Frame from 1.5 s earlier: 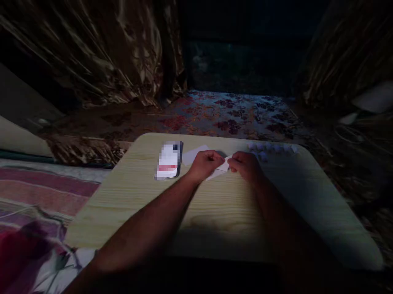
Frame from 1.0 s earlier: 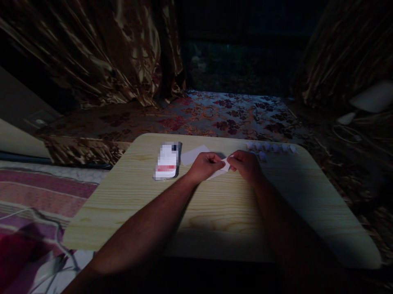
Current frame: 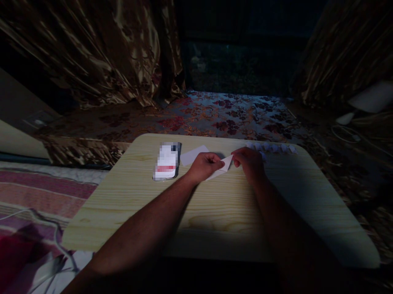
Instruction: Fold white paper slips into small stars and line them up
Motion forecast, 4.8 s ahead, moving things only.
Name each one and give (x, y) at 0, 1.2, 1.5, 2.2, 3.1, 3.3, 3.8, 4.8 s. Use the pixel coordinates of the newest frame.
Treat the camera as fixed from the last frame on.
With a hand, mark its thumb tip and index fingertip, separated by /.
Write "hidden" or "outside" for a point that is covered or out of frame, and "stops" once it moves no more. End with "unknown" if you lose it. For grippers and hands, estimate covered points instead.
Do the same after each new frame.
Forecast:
left hand: (226, 164)/(221, 166) (224, 160)/(223, 161) (223, 159)/(221, 160) (224, 157)/(220, 158) stops
right hand: (234, 154)/(233, 156) (230, 155)/(231, 159) (233, 152)/(234, 155) (231, 155)/(232, 158) (229, 160)/(229, 160) stops

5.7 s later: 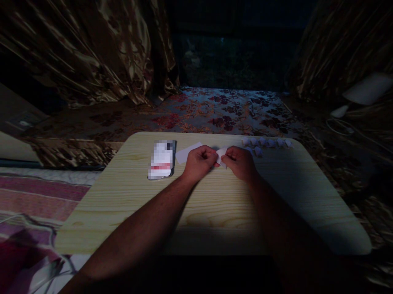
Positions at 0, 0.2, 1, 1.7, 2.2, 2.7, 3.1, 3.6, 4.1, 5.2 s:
right hand: (222, 157)/(225, 160) (222, 158)/(226, 161) (222, 159)/(222, 158) (223, 159)/(225, 163) (222, 159)/(222, 162) (220, 160)/(221, 164) (219, 160)/(218, 162) (219, 159)/(216, 159) (221, 157)/(222, 152) (224, 156)/(220, 155)

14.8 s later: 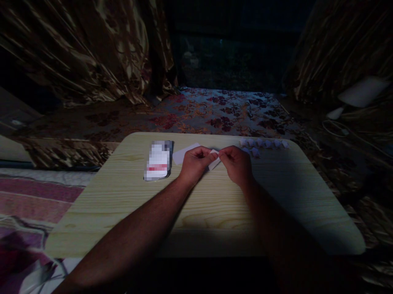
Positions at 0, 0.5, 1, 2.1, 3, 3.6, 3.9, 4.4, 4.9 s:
folded white paper slip: (214, 161) (215, 161) (215, 161) (213, 159) (213, 157) (217, 153) stops
left hand: (218, 156)/(214, 155) (219, 157)/(214, 157) (222, 161)/(216, 161) (217, 156)/(213, 157) (212, 151)/(208, 154) (215, 155)/(211, 146) (216, 158)/(214, 146) (215, 159)/(212, 150) (215, 157)/(212, 152)

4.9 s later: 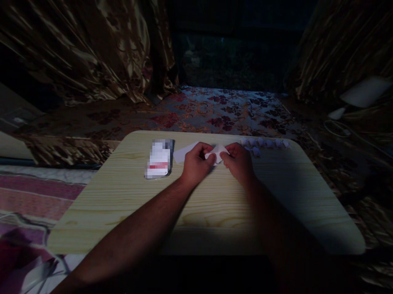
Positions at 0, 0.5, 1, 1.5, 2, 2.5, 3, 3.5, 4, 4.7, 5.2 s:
right hand: (222, 153)/(224, 152) (225, 150)/(226, 149) (227, 153)/(225, 148) (227, 150)/(227, 144) (222, 150)/(223, 152) (221, 153)/(221, 154) (221, 153)/(221, 154) (221, 153)/(220, 155) (219, 156)/(221, 157) (219, 158)/(224, 162) (220, 158)/(225, 163)

